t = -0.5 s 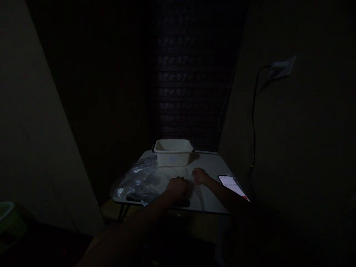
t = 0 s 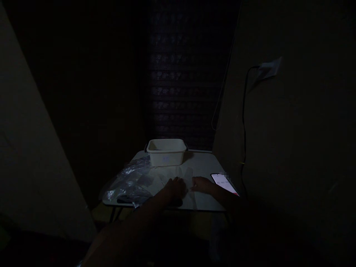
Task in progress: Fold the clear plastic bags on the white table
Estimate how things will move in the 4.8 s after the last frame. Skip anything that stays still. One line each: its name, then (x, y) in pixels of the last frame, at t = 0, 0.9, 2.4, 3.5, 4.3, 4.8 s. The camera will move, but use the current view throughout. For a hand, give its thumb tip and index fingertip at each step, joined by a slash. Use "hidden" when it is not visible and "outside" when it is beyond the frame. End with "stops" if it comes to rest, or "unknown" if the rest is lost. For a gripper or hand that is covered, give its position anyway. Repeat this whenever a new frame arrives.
small clear plastic bag: (184, 184) (173, 181) (175, 183) (175, 183) (176, 183) (179, 185)
left hand: (187, 191)/(186, 186) (159, 165)/(160, 174) (167, 180)/(167, 184) unknown
right hand: (191, 191)/(193, 186) (187, 183)/(182, 182) (186, 182)/(180, 180) (186, 184)/(181, 183) (186, 184)/(181, 183) (203, 181)/(194, 179)

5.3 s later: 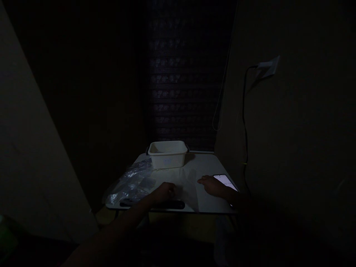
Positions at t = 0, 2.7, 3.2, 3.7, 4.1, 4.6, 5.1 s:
right hand: (207, 187)/(197, 183) (200, 190)/(198, 183) (199, 191)/(196, 183) (200, 192)/(196, 185) (195, 183)/(192, 180) (189, 191)/(190, 182) (191, 184)/(190, 176)

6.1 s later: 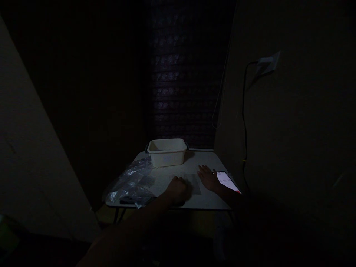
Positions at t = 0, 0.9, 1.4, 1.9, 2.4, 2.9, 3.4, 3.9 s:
small clear plastic bag: (188, 184) (184, 169) (181, 184) stops
left hand: (188, 193)/(185, 190) (174, 163)/(177, 166) (173, 182)/(173, 183) (172, 176)/(173, 174) (180, 182)/(178, 175) (179, 184)/(177, 176) (181, 182)/(178, 175) (182, 182)/(181, 175)
right hand: (198, 173)/(198, 167) (204, 165)/(192, 172) (193, 177)/(190, 177) unknown

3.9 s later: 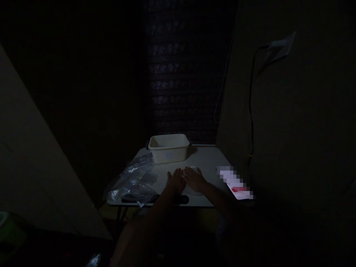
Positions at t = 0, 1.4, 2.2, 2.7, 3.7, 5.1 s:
right hand: (183, 177)/(183, 171) (190, 178)/(191, 171) (190, 182)/(190, 174) (182, 178)/(181, 171) (181, 182)/(181, 174) (190, 180)/(190, 172)

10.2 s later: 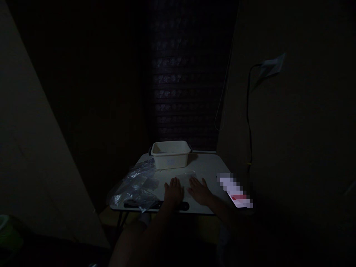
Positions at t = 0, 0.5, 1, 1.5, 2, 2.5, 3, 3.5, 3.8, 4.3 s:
right hand: (188, 189)/(188, 181) (194, 183)/(195, 175) (182, 187)/(181, 179) (196, 185)/(196, 178) (180, 183)/(180, 177) (195, 180)/(196, 173) (186, 185)/(186, 177) (196, 182)/(197, 175) (184, 188)/(183, 180) (194, 186)/(195, 178)

